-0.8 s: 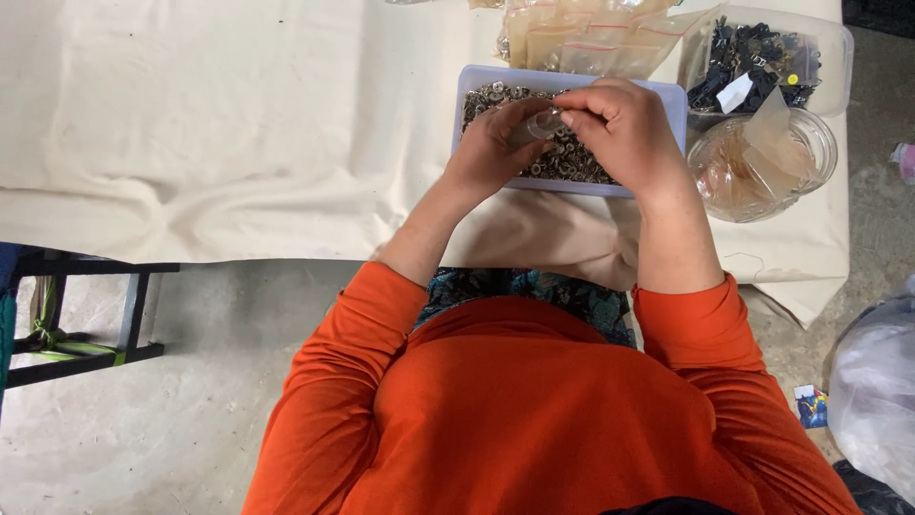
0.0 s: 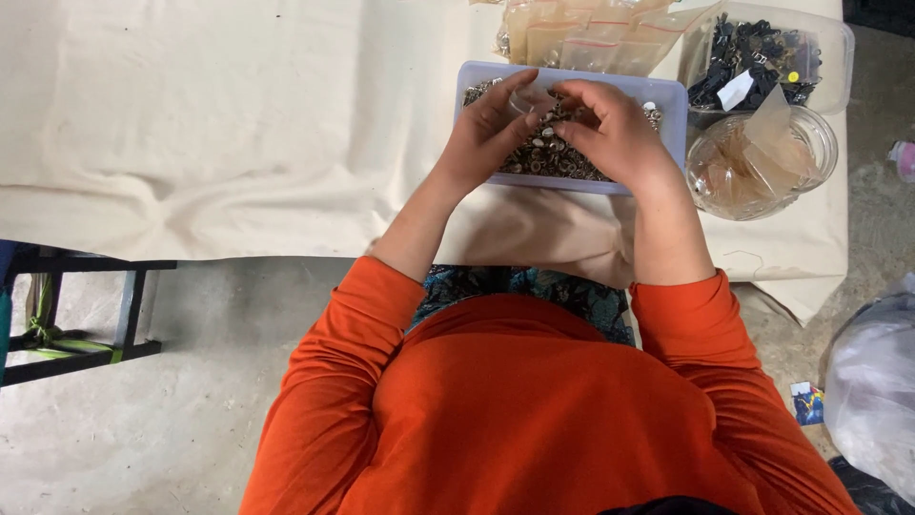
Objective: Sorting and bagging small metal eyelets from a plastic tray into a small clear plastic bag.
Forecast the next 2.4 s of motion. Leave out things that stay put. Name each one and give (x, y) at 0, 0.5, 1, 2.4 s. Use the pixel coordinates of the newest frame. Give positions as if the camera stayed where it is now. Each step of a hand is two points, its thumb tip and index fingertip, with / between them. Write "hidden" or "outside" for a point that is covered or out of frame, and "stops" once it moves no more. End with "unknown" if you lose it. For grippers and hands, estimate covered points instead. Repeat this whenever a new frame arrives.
small clear plastic bag: (530, 104) (550, 111) (553, 119) hidden
left hand: (535, 120)/(536, 75) (549, 149)/(545, 79) (551, 151)/(560, 141) (551, 146)/(560, 127)
right hand: (559, 128)/(555, 88) (562, 91)/(579, 100) (569, 118)/(572, 123) outside

